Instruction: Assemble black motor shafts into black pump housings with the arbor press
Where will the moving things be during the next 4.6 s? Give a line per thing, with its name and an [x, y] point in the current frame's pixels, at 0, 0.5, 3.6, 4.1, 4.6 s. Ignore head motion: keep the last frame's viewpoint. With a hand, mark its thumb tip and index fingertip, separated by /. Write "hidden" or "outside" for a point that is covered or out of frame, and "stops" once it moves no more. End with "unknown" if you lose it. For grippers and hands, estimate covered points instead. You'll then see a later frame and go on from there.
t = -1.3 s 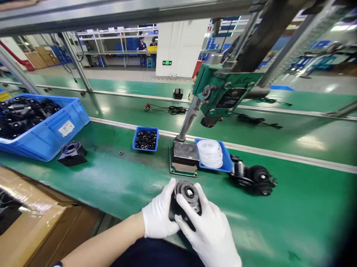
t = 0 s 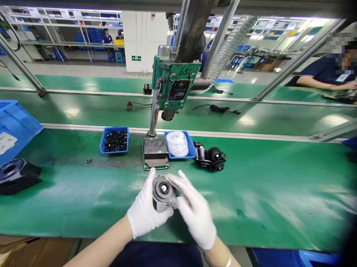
black pump housing with fitted rotor: [163, 194] [164, 190] hidden [162, 186] [163, 190]
black pump cover with spout: hidden hidden hidden [253, 218] [202, 203]
left hand: [168, 209]/[152, 169] [163, 204]/[159, 170] unknown
right hand: [185, 192]/[176, 181] [217, 172]/[203, 174] outside [266, 226]/[261, 206] [212, 205]/[208, 185]

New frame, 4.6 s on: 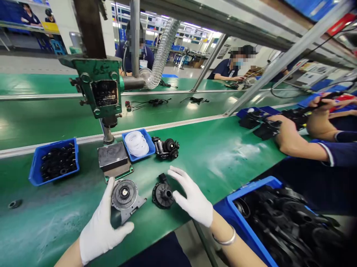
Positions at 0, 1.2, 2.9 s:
black pump housing with fitted rotor: [126, 199] [115, 205] [112, 151]
black pump cover with spout: [163, 194] [124, 190] [110, 138]
left hand: [127, 215]/[111, 180] [127, 220]/[123, 176] [117, 154]/[106, 128]
right hand: [171, 192]/[166, 175] [123, 194]/[117, 178] unknown

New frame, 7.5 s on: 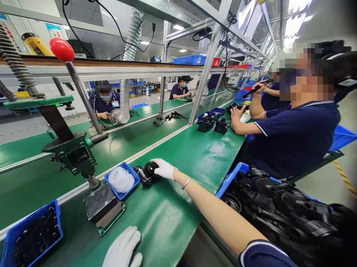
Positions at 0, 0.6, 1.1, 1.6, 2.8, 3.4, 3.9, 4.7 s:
motor shaft with black impeller: [152, 169] [150, 170] [154, 170] [161, 178] [118, 245] [117, 256] [103, 247] [102, 247]
left hand: [136, 251]/[143, 234] [158, 194]/[160, 178] [160, 187]/[158, 178] [158, 208]/[144, 185] [116, 261]/[115, 246] outside/[114, 257] [89, 254]/[89, 259] [47, 230]/[49, 223]
right hand: [151, 168]/[150, 162] [152, 171]/[152, 169] [159, 172]/[155, 172] [163, 189]/[148, 176] [129, 246]/[121, 224] [129, 257]/[120, 248] [108, 248]/[102, 245] [113, 246]/[110, 235]

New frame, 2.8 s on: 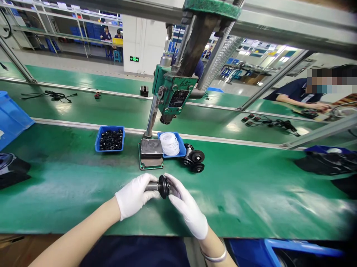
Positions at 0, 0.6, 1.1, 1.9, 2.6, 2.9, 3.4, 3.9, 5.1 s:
motor shaft with black impeller: [160, 186] [158, 191] [147, 178] [146, 177] [151, 170] [151, 170] [150, 169] [154, 166] [155, 167]
small black rubber bushing: hidden hidden hidden hidden hidden hidden hidden [128, 159] [141, 162]
left hand: [156, 193]/[157, 184] [154, 197]/[155, 190] [135, 173]/[134, 175] [118, 142]/[119, 138] [115, 139]/[120, 136] [113, 139]/[118, 137] [120, 135]/[118, 133] [125, 156]/[129, 157] [144, 165]/[139, 153]
right hand: [169, 194]/[166, 175] [166, 200]/[165, 190] [152, 181]/[151, 176] [153, 183]/[153, 175] [154, 172]/[157, 167] [154, 172]/[157, 166] [155, 168]/[157, 166] [157, 169]/[161, 164] [158, 173]/[164, 170]

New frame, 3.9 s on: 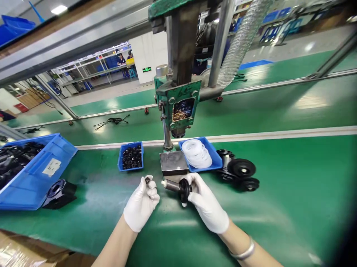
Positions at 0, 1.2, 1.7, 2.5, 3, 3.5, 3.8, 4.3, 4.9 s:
black pump housing: [59, 194] [59, 194] [59, 194] [59, 194] [170, 223] [154, 212] [151, 211] [151, 205] [147, 218]
motor shaft with black impeller: [180, 188] [179, 190] [178, 189] [177, 187] [186, 181] [185, 182] [187, 183] [191, 196] [191, 232]
small black rubber bushing: [148, 180] [162, 185] [162, 184] [163, 182] [175, 175] [172, 175] [173, 177] [173, 189] [168, 224]
left hand: [144, 178]/[150, 178] [165, 189]/[159, 172] [128, 186]/[123, 161] [103, 214]/[101, 185] [167, 245]/[168, 195] [153, 222]/[161, 197] [157, 218]/[154, 196] [164, 211]/[159, 210] [134, 207]/[144, 202]
right hand: [184, 192]/[189, 185] [186, 198]/[192, 195] unknown

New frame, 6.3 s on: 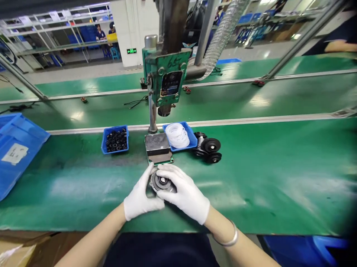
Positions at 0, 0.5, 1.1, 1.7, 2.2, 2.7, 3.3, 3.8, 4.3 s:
white sealing ring: hidden hidden hidden hidden hidden hidden hidden [180, 119] [167, 177]
left hand: [166, 199]/[153, 163] [167, 197]/[150, 161] [167, 197]/[155, 159] [162, 195]/[153, 159] [166, 194]/[152, 160] [164, 196]/[153, 162] [164, 197]/[154, 163] [166, 196]/[151, 160] [156, 179]/[157, 180]
right hand: [159, 193]/[157, 176] [158, 193]/[153, 167] [206, 181]/[191, 185] [193, 181]/[187, 175] unknown

